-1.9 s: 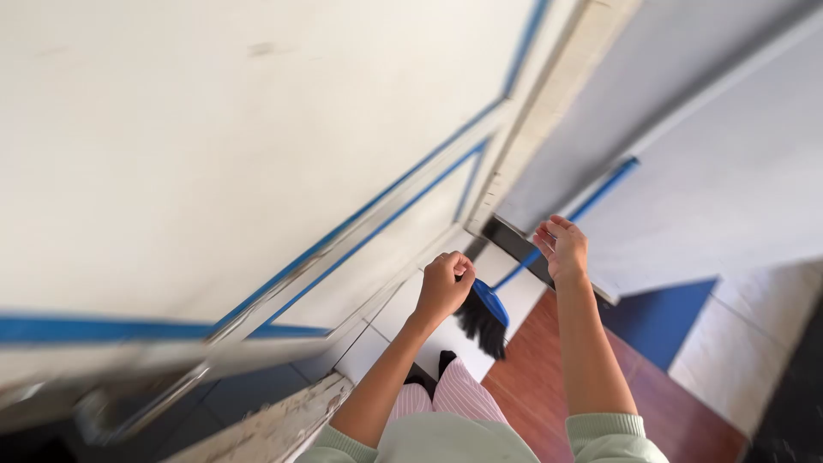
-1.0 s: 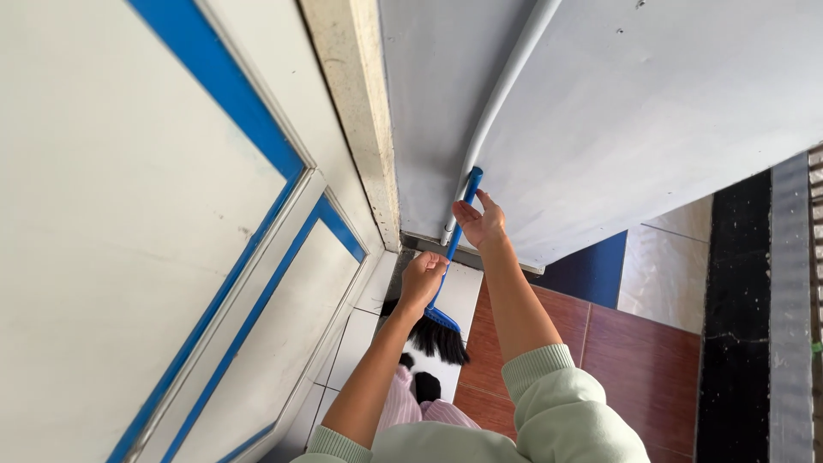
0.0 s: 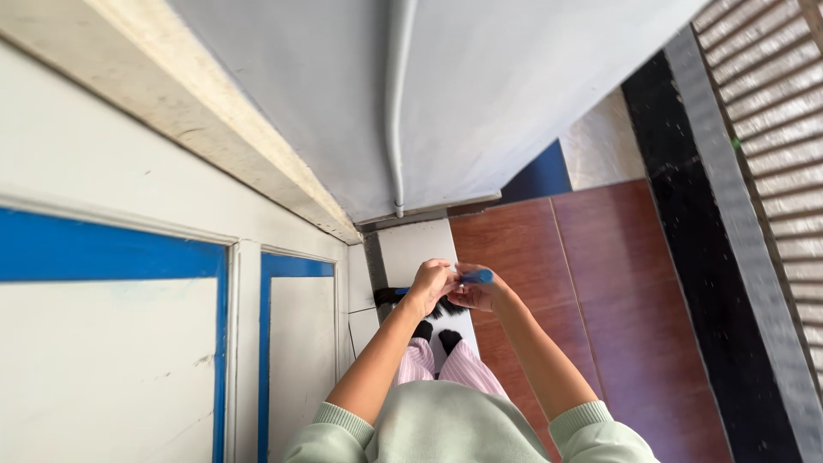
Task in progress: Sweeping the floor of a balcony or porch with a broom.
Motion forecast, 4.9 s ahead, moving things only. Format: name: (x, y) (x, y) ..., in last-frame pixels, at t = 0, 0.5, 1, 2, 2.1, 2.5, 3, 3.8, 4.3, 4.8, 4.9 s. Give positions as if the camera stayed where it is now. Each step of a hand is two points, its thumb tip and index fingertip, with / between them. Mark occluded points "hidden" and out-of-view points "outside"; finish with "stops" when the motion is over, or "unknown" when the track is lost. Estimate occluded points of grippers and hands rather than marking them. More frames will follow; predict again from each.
blue broom with black bristles: (457, 282) (464, 297) (495, 320) (585, 340) (609, 348) (627, 273) (591, 159) (571, 44) outside outside outside
left hand: (450, 270)/(453, 262) (470, 303)/(476, 299) (502, 320)/(509, 317) (576, 302)/(581, 299) (585, 292)/(590, 292) (627, 217)/(633, 217) (648, 104)/(654, 103) outside outside outside outside
right hand: (457, 261)/(454, 276) (495, 331)/(493, 329) (526, 373)/(523, 366) (624, 360)/(636, 370) (651, 364)/(655, 370) (716, 278)/(722, 284) (710, 113)/(713, 119) outside outside outside outside

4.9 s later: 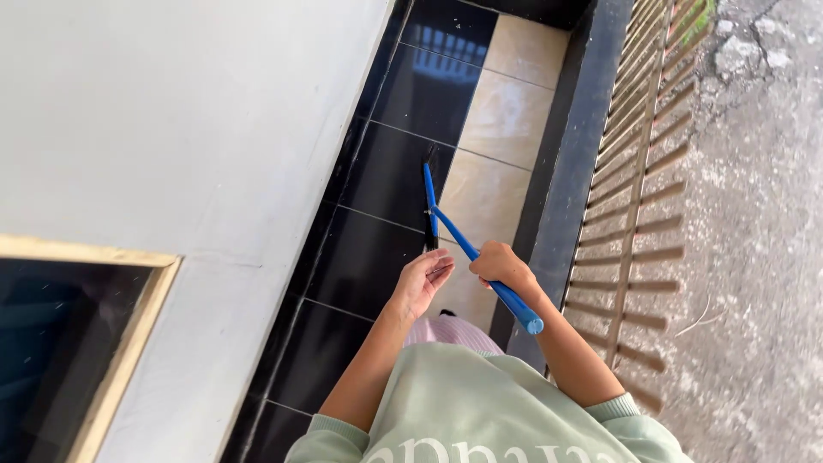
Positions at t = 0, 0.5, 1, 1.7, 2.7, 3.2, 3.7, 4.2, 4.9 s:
blue broom with black bristles: (465, 246) (509, 125) (521, 5) outside outside outside outside outside outside
left hand: (435, 256)/(446, 252) (473, 146)/(482, 144) (493, 45)/(499, 41) outside outside outside outside outside outside
right hand: (478, 268)/(483, 277) (524, 144)/(531, 153) (533, 22)/(544, 26) outside outside outside outside outside outside

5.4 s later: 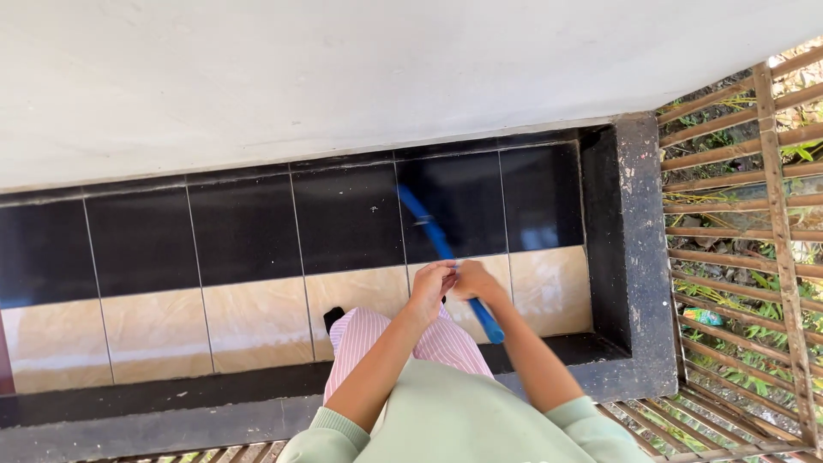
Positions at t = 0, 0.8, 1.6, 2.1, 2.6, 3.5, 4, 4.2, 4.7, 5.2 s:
blue broom with black bristles: (442, 248) (594, 245) (582, 263) (600, 298) (640, 400) (674, 357) (661, 274) (691, 296) (684, 266) (650, 247)
left hand: (449, 268)/(456, 262) (488, 270)/(494, 266) (583, 275)/(577, 270) (602, 318)/(606, 319) (658, 298)/(654, 309) (667, 238)/(665, 246) (668, 217)/(669, 223) (672, 213)/(673, 219) (662, 202)/(663, 208) (647, 195)/(649, 200)
right hand: (457, 287)/(461, 288) (575, 283)/(578, 286) (570, 291)/(563, 294) (618, 292)/(585, 299) (633, 386)/(632, 393) (669, 345)/(666, 350) (654, 253)/(650, 256) (686, 275)/(680, 275) (675, 248)/(675, 252) (642, 224)/(644, 223)

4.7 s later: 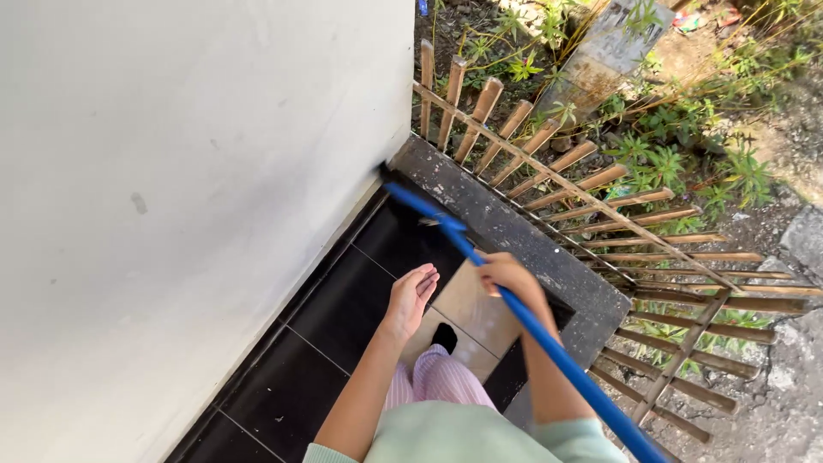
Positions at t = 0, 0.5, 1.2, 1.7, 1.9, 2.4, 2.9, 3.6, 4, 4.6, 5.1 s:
blue broom with black bristles: (494, 279) (468, 276) (555, 382) (583, 436) (583, 416) (620, 430) (598, 401) (521, 360) (601, 413) (623, 431) (571, 396)
left hand: (421, 270)/(432, 265) (408, 273)/(418, 268) (512, 343)/(520, 343) (536, 387)/(543, 390) (532, 380)/(539, 381) (570, 373)/(577, 374) (572, 363)/(580, 365) (546, 348)/(553, 348) (563, 356)/(569, 358) (565, 358)/(572, 359) (522, 340)/(530, 340)
right hand: (477, 271)/(479, 274) (448, 263)/(449, 262) (560, 353)/(557, 356) (583, 405)/(587, 412) (589, 392)/(592, 401) (611, 405)/(617, 412) (585, 379)/(582, 377) (516, 366)/(518, 353) (590, 381)/(590, 384) (613, 398)/(612, 394) (556, 373)/(557, 374)

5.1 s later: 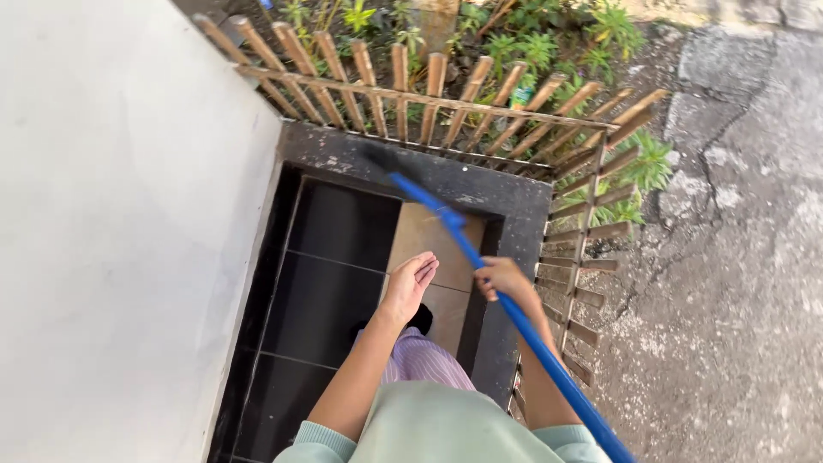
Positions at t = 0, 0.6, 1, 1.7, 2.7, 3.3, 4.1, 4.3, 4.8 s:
blue broom with black bristles: (494, 287) (430, 257) (396, 250) (393, 262) (358, 300) (375, 248) (392, 280) (405, 270) (421, 272)
left hand: (420, 257)/(431, 253) (363, 269)/(375, 263) (327, 291)/(339, 282) (320, 315)/(331, 305) (296, 372)/(305, 358) (296, 377)/(305, 364) (313, 351)/(324, 339) (324, 339)/(335, 327) (350, 306)/(362, 296)
right hand: (473, 274)/(474, 273) (407, 249)/(403, 243) (373, 246)/(378, 245) (385, 276)/(391, 274) (387, 318)/(391, 316) (403, 273)/(406, 273) (434, 309)/(421, 291) (431, 294)/(434, 293) (458, 308)/(448, 291)

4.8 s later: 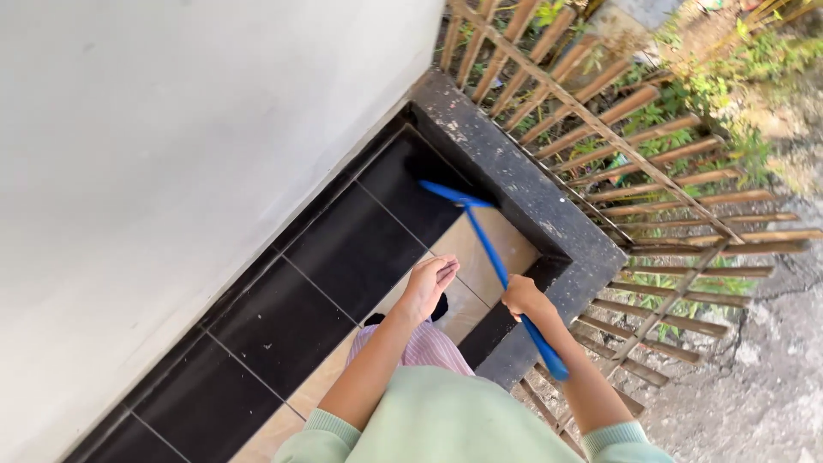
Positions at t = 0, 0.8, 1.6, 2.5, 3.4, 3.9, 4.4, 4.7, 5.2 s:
blue broom with black bristles: (498, 265) (537, 297) (442, 320) (373, 362) (292, 378) (359, 355) (423, 292) (351, 341) (394, 339)
left hand: (443, 258)/(454, 256) (535, 286)/(541, 292) (483, 292)/(476, 301) (427, 311)/(421, 315) (373, 352)/(367, 354) (380, 345)/(372, 345) (455, 290)/(445, 293) (445, 293)/(437, 297) (416, 317)/(409, 305)
right hand: (515, 314)/(512, 295) (541, 351)/(541, 349) (406, 328)/(411, 329) (355, 356)/(348, 360) (277, 361)/(266, 365) (330, 336)/(328, 338) (403, 282)/(397, 284) (348, 326)/(344, 326) (346, 342)/(354, 327)

